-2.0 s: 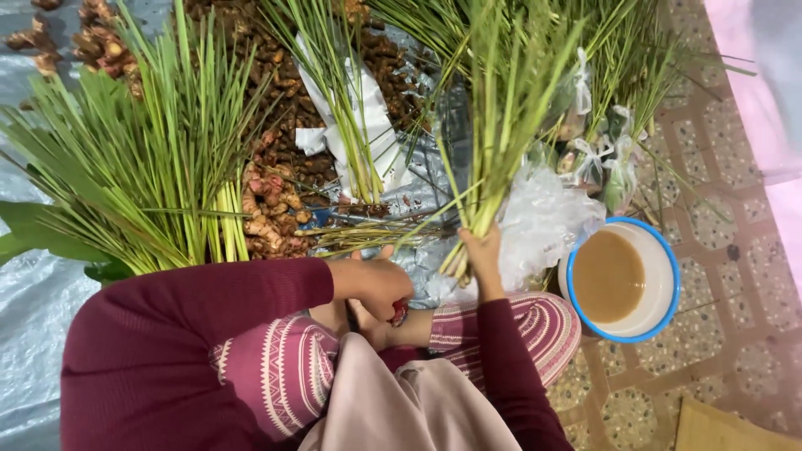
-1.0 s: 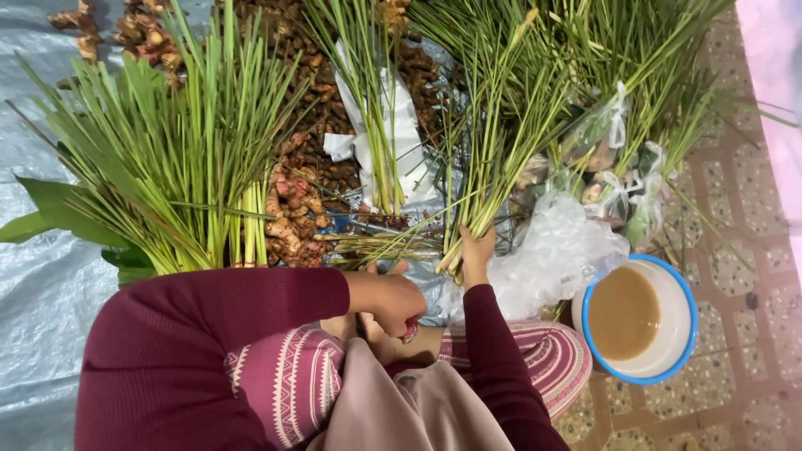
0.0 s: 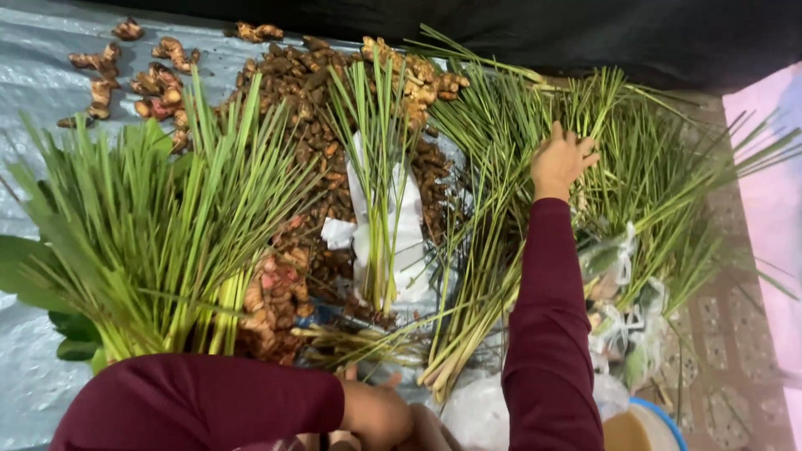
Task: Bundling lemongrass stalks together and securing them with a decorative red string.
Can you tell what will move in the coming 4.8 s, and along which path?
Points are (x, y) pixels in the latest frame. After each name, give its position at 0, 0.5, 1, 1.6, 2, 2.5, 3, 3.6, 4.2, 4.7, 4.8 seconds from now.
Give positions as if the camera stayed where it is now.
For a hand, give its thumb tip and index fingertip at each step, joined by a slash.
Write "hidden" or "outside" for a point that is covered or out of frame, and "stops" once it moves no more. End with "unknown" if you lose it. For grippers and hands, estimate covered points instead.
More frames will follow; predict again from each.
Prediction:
dark red cloth: hidden hidden outside outside outside outside outside (378, 435) (382, 415) (389, 406) (390, 404)
left hand: (377, 440)/(370, 438) outside/(370, 447) outside outside outside outside outside (363, 419)/(367, 432) (366, 405)/(371, 410) (374, 401)/(380, 400) (375, 399)/(378, 399)
right hand: (547, 144)/(554, 129) (657, 90)/(659, 73) (635, 439)/(609, 445) (432, 377)/(442, 380) (436, 319)/(435, 320) (535, 316)/(537, 313) (501, 321)/(506, 315) (685, 387)/(690, 384) (665, 402)/(676, 402) (704, 391)/(707, 398) (718, 395)/(714, 396)

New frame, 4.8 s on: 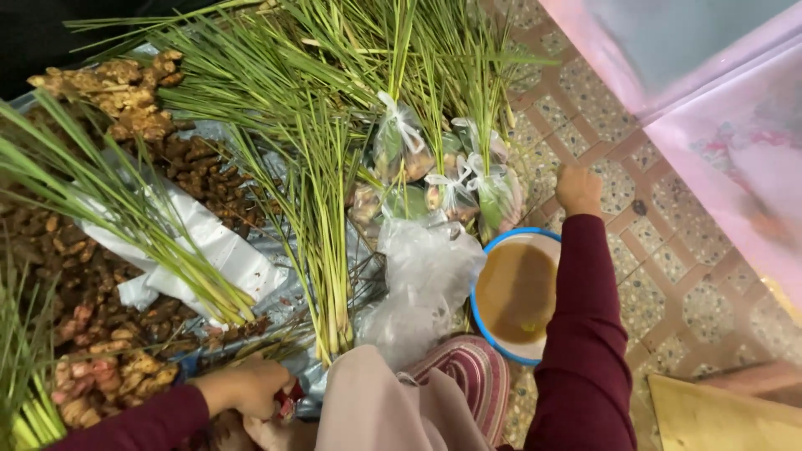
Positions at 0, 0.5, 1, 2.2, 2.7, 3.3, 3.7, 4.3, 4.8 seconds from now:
dark red cloth: (288, 398) (297, 423) outside outside outside outside outside outside outside
thin lemongrass stalk: (518, 59) (605, 137) (600, 226) (340, 314) hidden hidden hidden hidden hidden
left hand: (266, 408)/(274, 403) (274, 430)/(281, 426) outside outside outside outside outside outside outside
right hand: (566, 177)/(567, 179) (652, 145)/(659, 147) (713, 199)/(717, 181) (357, 266)/(342, 232) (424, 217)/(414, 215) (364, 255)/(359, 255) (311, 316)/(313, 312) (259, 363)/(258, 357) (262, 384)/(264, 381)

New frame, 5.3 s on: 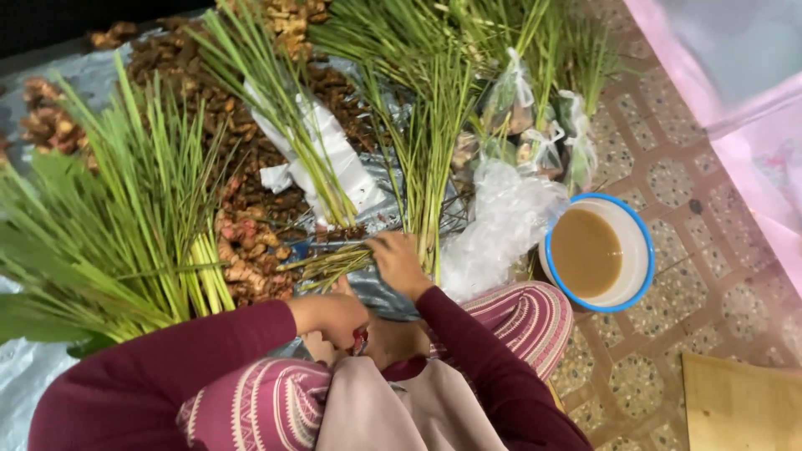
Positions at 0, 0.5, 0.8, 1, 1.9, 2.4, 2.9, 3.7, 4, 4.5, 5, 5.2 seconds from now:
dark red cloth: (360, 340) (402, 261) (398, 247) (392, 256) (434, 261) (428, 255) (411, 262) (378, 305) (394, 285) (371, 300) (357, 332) (354, 339)
long lemongrass stalk: hidden hidden hidden hidden hidden hidden hidden (359, 153) (367, 127) (371, 145) (322, 157) (309, 157)
left hand: (343, 341)/(348, 333) (394, 273)/(398, 268) (395, 252)/(395, 241) (394, 265)/(389, 254) (399, 288)/(400, 277) (394, 287)/(392, 278) (389, 291)/(386, 283) (386, 252)/(374, 256) (384, 265)/(373, 272) (384, 275)/(373, 277) (374, 262)/(362, 268) (363, 248)/(351, 256)
right hand: (373, 253)/(366, 243) (467, 265)/(469, 255) (452, 282)/(446, 278) (411, 281)/(399, 275) (454, 265)/(444, 258) (443, 254)/(442, 243) (402, 282)/(407, 267) (399, 299)/(388, 275) (415, 289)/(409, 259) (382, 286)/(371, 263) (375, 317)/(361, 329) (380, 315)/(365, 328)

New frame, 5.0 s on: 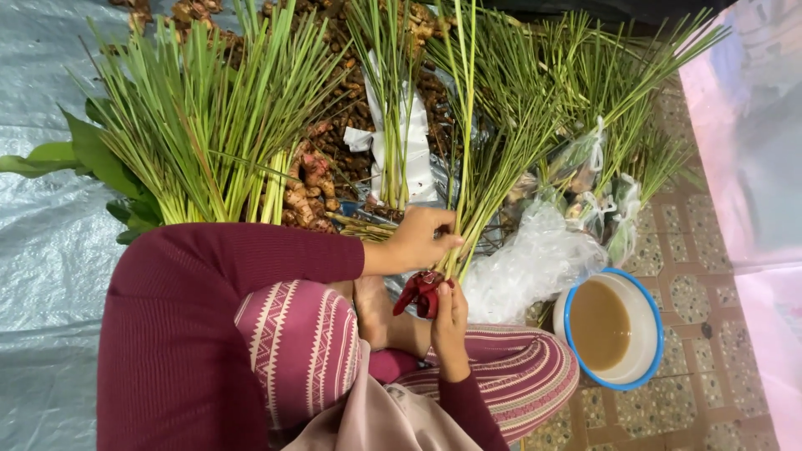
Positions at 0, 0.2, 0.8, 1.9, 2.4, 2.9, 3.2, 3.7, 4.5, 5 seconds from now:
dark red cloth: (421, 293) (414, 299) (436, 263) (417, 303) (472, 263) (421, 267) (414, 283) (425, 296) (489, 248) (472, 250)
long lemongrass stalk: (466, 138) (455, 133) (532, 127) (452, 133) (447, 127) (455, 128) (453, 130) (433, 111) (602, 218) (610, 210)
left hand: (463, 241)/(449, 241) (459, 226)/(446, 228) (464, 240)/(450, 235) (453, 229)/(442, 236) (453, 211)/(441, 215) (457, 222)/(442, 226) (451, 229)/(436, 231) (450, 204)/(442, 208) (460, 217)/(451, 233) (461, 265)/(442, 263)
right hand: (444, 287)/(425, 293) (445, 289)/(428, 294) (439, 252)/(440, 237) (439, 288)/(425, 293) (461, 280)/(474, 251) (432, 254)/(422, 263) (430, 269)/(417, 287) (434, 296)/(424, 283) (525, 243)/(502, 240) (504, 249)/(483, 245)

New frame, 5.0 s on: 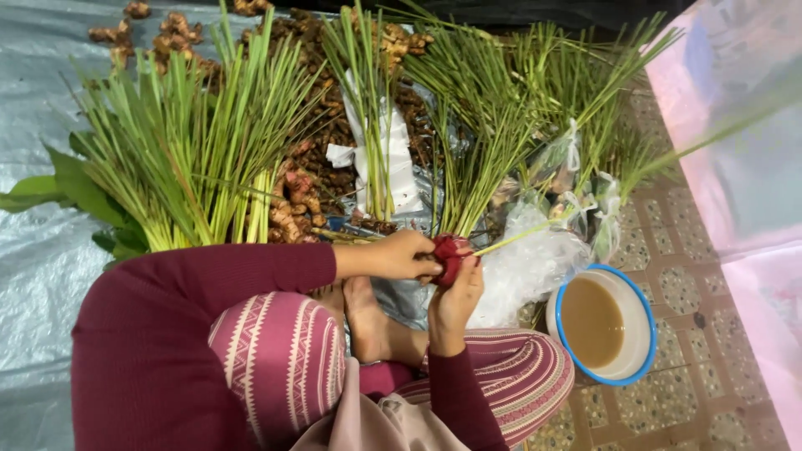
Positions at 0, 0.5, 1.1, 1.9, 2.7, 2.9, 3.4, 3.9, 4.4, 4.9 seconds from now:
dark red cloth: (449, 259) (520, 260) (477, 251) (551, 278) (501, 262) (552, 282) (486, 261) (513, 267) (496, 270) (536, 271)
long lemongrass stalk: (576, 210) (557, 265) (572, 231) (534, 283) (551, 271) (531, 286) (525, 262) (524, 270) (541, 275) (538, 279)
left hand: (440, 275)/(423, 275) (438, 273)/(426, 277) (440, 266)/(439, 280) (421, 288)/(420, 291) (432, 276)/(432, 276) (416, 283)/(416, 278) (428, 278)/(426, 282) (411, 272)/(409, 268) (416, 276)/(417, 270) (425, 284)/(421, 290)
right hand: (479, 256)/(459, 254) (557, 266)/(540, 265) (508, 257)/(491, 239) (591, 292)/(575, 284) (538, 261)/(521, 257) (593, 297)/(577, 289) (519, 268)/(500, 251) (547, 275)/(534, 266) (524, 269)/(514, 265) (567, 280)/(557, 271)

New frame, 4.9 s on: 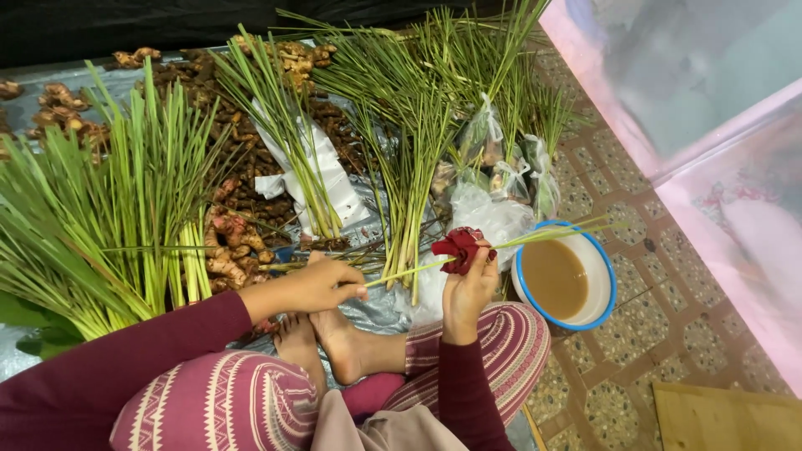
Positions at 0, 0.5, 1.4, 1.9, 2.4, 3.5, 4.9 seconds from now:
dark red cloth: (460, 249) (448, 251) (482, 255) (519, 258) (570, 258) (439, 239) (529, 244)
long lemongrass stalk: (464, 257) (443, 252) (440, 262) (439, 268) (449, 274) (446, 227) (454, 264)
left hand: (360, 292)/(359, 299) (358, 280)/(347, 281) (356, 296)/(355, 300) (354, 294)/(352, 301) (356, 297)/(356, 303) (357, 286)/(356, 298) (350, 295)/(348, 303)
right hand: (489, 250)/(479, 244) (470, 248)/(464, 240) (505, 249)/(498, 249) (549, 254)/(543, 254) (612, 252)/(600, 255) (465, 259)/(459, 220) (555, 241)/(553, 233)

